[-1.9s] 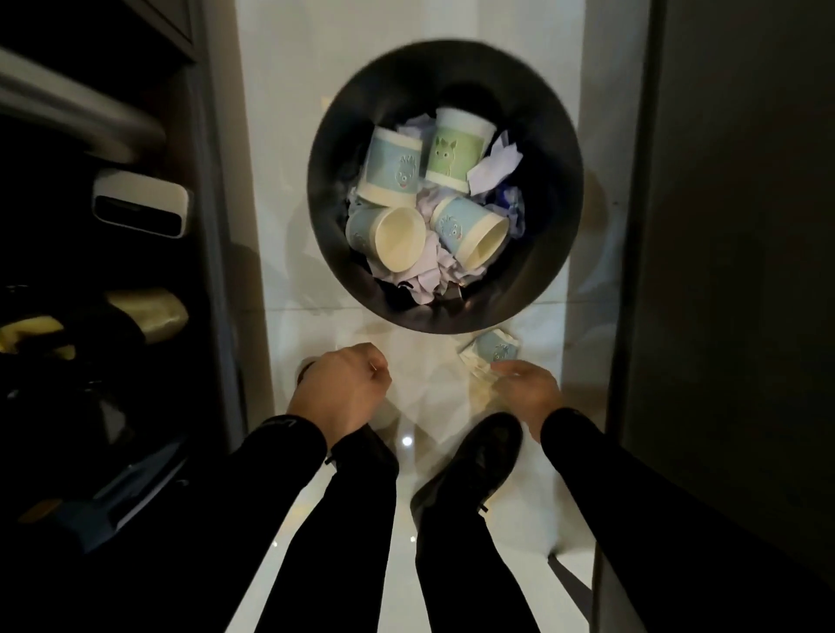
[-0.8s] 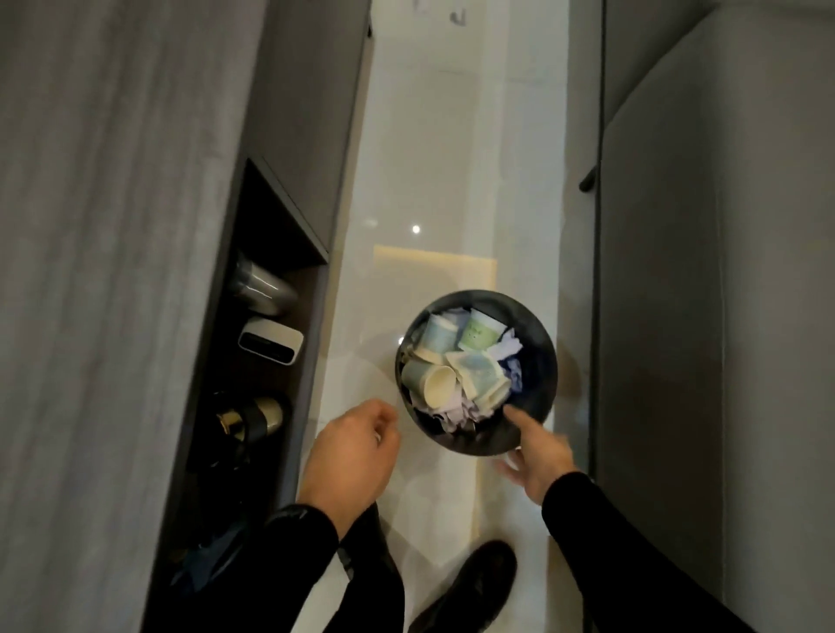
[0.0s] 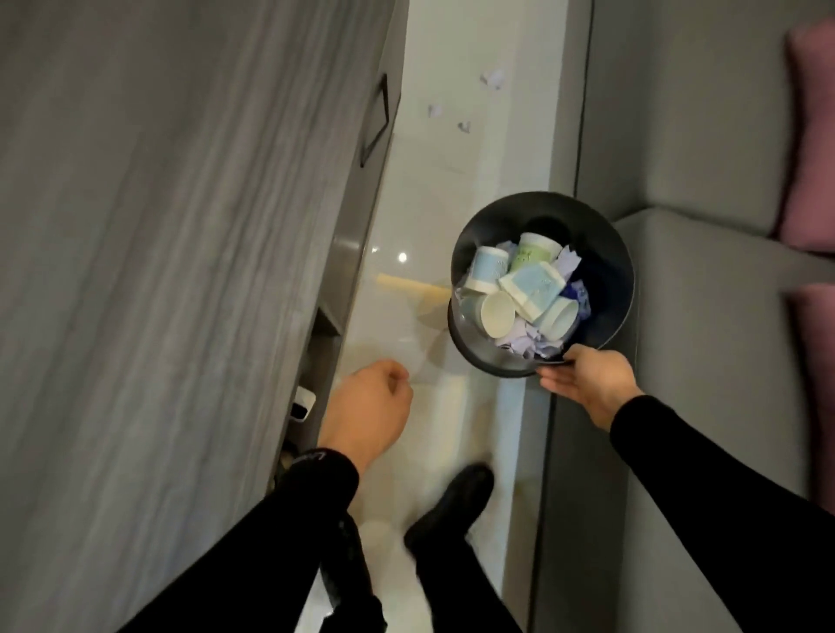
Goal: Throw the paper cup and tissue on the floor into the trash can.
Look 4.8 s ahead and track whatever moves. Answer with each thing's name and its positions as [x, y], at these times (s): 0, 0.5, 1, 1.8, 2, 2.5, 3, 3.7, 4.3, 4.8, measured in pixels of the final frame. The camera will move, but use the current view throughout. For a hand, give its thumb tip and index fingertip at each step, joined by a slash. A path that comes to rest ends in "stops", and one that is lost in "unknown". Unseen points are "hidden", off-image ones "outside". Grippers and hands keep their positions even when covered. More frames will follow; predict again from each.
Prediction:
black round trash can: [541, 285] [559, 150] outside outside outside [532, 9] stops
crumpled white tissue piece: [432, 110] [432, 110] [432, 110] [432, 110] [432, 110] [432, 110] [439, 103] outside hidden hidden
large crumpled white tissue: [492, 80] [492, 80] [492, 80] [492, 80] [492, 80] [492, 80] [492, 80] [494, 70] outside hidden
left hand: [401, 378]/[406, 371] [493, 102]/[488, 111] outside outside outside [442, 34]/[441, 42] [434, 91]/[432, 95] outside outside outside
right hand: [563, 353]/[548, 350] [612, 173]/[593, 186] outside outside outside [487, 53]/[489, 65] [472, 102]/[469, 103] [498, 58]/[496, 65] outside outside

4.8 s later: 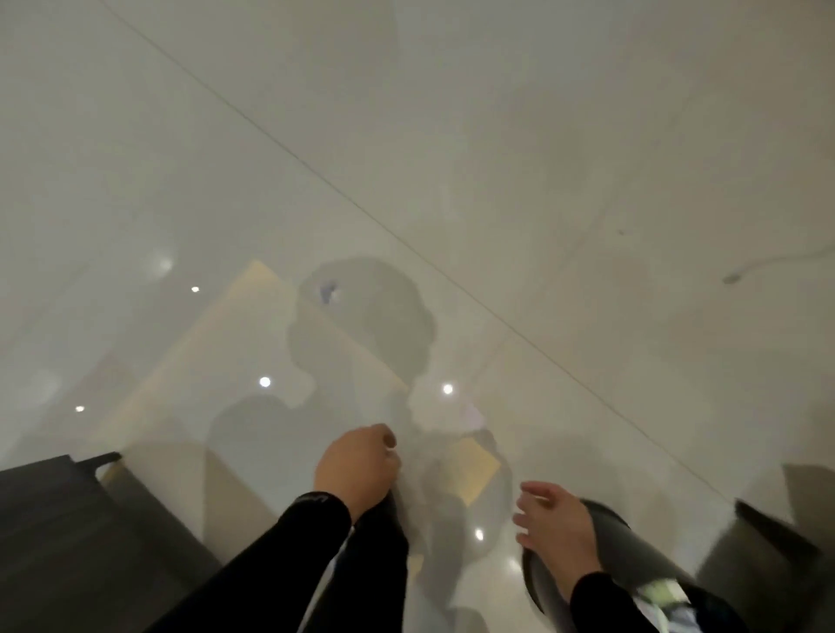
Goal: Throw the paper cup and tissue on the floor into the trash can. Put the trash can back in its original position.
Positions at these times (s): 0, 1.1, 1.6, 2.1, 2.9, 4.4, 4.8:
black round trash can: [626, 581] [626, 581] [626, 581] [626, 581] [596, 626] hidden hidden
square white tissue piece: [470, 416] [438, 372] [574, 430] outside hidden hidden hidden
small crumpled tissue scrap: [327, 292] [346, 297] [502, 379] [722, 628] hidden hidden hidden
left hand: [389, 447]/[391, 437] [349, 305]/[343, 299] [506, 376]/[521, 363] [741, 628]/[740, 609] [633, 532]/[633, 519] unknown
right hand: [520, 505]/[516, 492] [433, 378]/[436, 379] [579, 427]/[584, 441] outside outside unknown

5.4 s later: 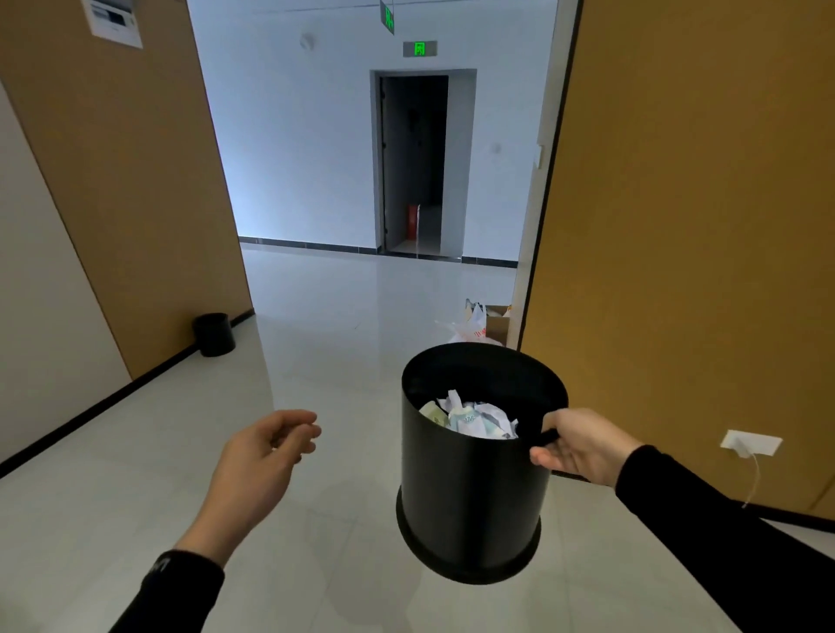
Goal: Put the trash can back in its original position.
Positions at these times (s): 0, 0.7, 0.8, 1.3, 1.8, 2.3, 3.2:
black round trash can: [479, 461] [378, 319] [372, 312] [354, 280] [387, 278] [436, 277] [473, 369]
left hand: [307, 428]/[321, 420] [256, 275]/[263, 271] [256, 271]/[262, 267] [265, 229]/[270, 228] [322, 220]/[326, 218] [402, 226]/[404, 224] [471, 314]/[471, 313]
right hand: [543, 431]/[526, 434] [400, 295]/[397, 298] [391, 286]/[389, 289] [366, 260]/[361, 258] [396, 257]/[397, 260] [442, 267]/[438, 267] [456, 357]/[455, 360]

